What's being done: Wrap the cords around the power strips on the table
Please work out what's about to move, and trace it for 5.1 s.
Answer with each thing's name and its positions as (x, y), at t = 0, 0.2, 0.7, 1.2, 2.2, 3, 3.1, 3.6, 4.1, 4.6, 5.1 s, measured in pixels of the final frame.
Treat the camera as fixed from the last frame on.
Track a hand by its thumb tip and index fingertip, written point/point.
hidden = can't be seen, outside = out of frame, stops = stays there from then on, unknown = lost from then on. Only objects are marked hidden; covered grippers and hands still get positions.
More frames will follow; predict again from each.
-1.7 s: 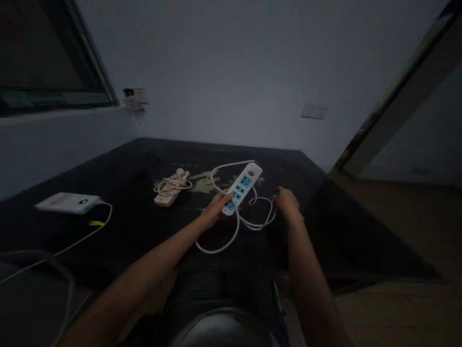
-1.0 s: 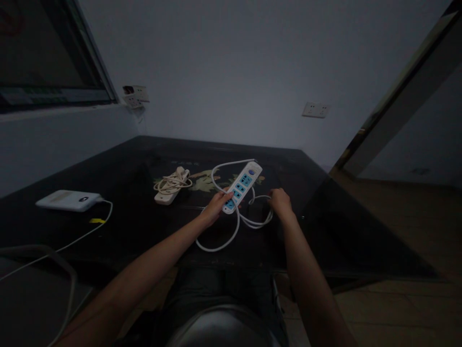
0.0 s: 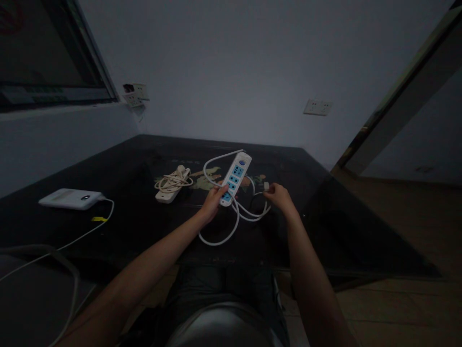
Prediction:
white power strip with blue sockets and cord: (235, 178) (232, 177) (224, 172) (224, 172) (224, 171) (226, 170) (226, 170) (223, 166) (223, 169) (232, 174) (226, 169)
left hand: (231, 185)/(233, 183) (228, 183)/(231, 181) (221, 179)/(223, 178) (224, 182)/(223, 177) (226, 183)/(223, 176) (226, 184)/(222, 173) (226, 183)/(222, 173) (224, 183)/(220, 171) (222, 180)/(224, 176) (223, 179)/(232, 179) (215, 176)/(227, 177)
right hand: (264, 193)/(267, 193) (265, 180)/(269, 176) (286, 170)/(283, 171) (252, 198)/(248, 200) (232, 206)/(237, 204) (228, 211)/(229, 206) (229, 210)/(228, 204) (240, 199)/(237, 193) (253, 172)/(247, 173) (259, 178)/(257, 175) (259, 194)/(250, 175)

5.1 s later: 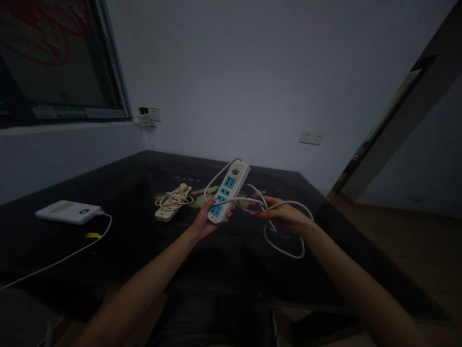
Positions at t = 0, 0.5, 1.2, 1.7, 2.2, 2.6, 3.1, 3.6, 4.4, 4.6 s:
white power strip with blue sockets and cord: (228, 191) (224, 204) (219, 226) (231, 234) (235, 230) (241, 226) (222, 211) (218, 215) (205, 221) (197, 220)
left hand: (217, 197)/(229, 198) (208, 205)/(220, 209) (201, 232)/(216, 224) (214, 246)/(225, 229) (218, 249)/(224, 220) (220, 262)/(224, 208) (211, 232)/(211, 208) (208, 235)/(209, 213) (197, 238)/(196, 218) (193, 237)/(191, 218)
right hand: (260, 218)/(251, 198) (273, 282)/(256, 282) (269, 259)/(268, 258) (268, 275)/(269, 297) (258, 283)/(256, 294) (252, 283)/(251, 292) (255, 248)/(249, 255) (258, 225)/(250, 208) (281, 212)/(285, 209) (285, 210)/(290, 208)

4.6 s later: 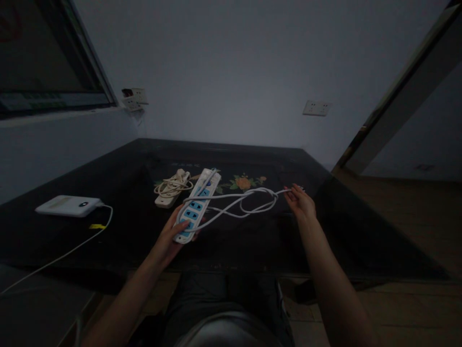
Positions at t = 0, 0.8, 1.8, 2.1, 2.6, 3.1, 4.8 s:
white power strip with blue sockets and cord: (197, 204) (201, 204) (195, 203) (196, 203) (209, 207) (224, 228) (217, 217)
left hand: (193, 222)/(190, 203) (203, 219)/(194, 206) (198, 215)/(189, 205) (199, 217)/(189, 204) (209, 230)/(201, 212) (210, 251)/(214, 227) (198, 246)/(205, 224)
right hand: (289, 188)/(294, 186) (278, 196)/(284, 187) (265, 230)/(253, 212) (257, 231)/(247, 219) (257, 204)/(255, 202) (253, 197)/(250, 194) (227, 217)/(225, 218)

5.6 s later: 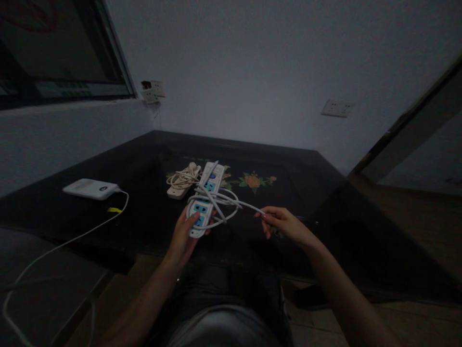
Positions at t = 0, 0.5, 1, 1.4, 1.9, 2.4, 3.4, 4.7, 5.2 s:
white power strip with blue sockets and cord: (206, 198) (202, 195) (208, 197) (213, 199) (215, 200) (223, 203) (221, 206) (209, 193) (210, 185)
left hand: (202, 213)/(202, 205) (198, 210)/(196, 202) (204, 209)/(202, 204) (210, 211)/(208, 205) (214, 214)/(208, 205) (220, 219)/(213, 209) (217, 220)/(211, 209) (207, 198)/(202, 188) (204, 191)/(199, 179)
right hand: (260, 216)/(256, 219) (269, 224)/(265, 228) (275, 234)/(267, 237) (254, 240)/(250, 233) (250, 233)/(255, 233) (246, 233)/(250, 236) (240, 237)/(236, 237) (223, 204)/(223, 204) (218, 194)/(215, 193)

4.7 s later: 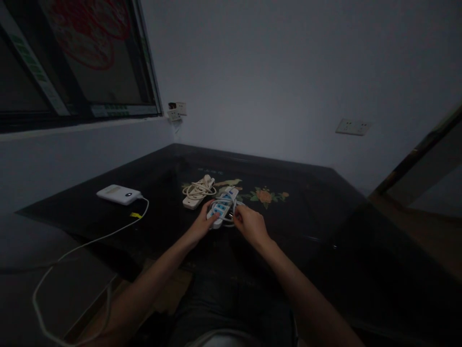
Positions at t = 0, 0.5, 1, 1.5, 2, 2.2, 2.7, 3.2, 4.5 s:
white power strip with blue sockets and cord: (223, 206) (223, 198) (220, 197) stops
left hand: (221, 211)/(216, 200) (218, 203)/(213, 192) (213, 203)/(208, 195) (213, 203)/(208, 193) (214, 203)/(208, 193) (214, 203)/(208, 193) (213, 204)/(207, 194) (213, 204)/(205, 200) (260, 201)/(264, 213)
right hand: (236, 218)/(235, 218) (231, 207)/(228, 206) (226, 208)/(226, 200) (226, 205)/(232, 194) (228, 197)/(230, 193) (229, 196)/(230, 192) (229, 196)/(229, 193) (230, 196)/(235, 192) (260, 200)/(251, 205)

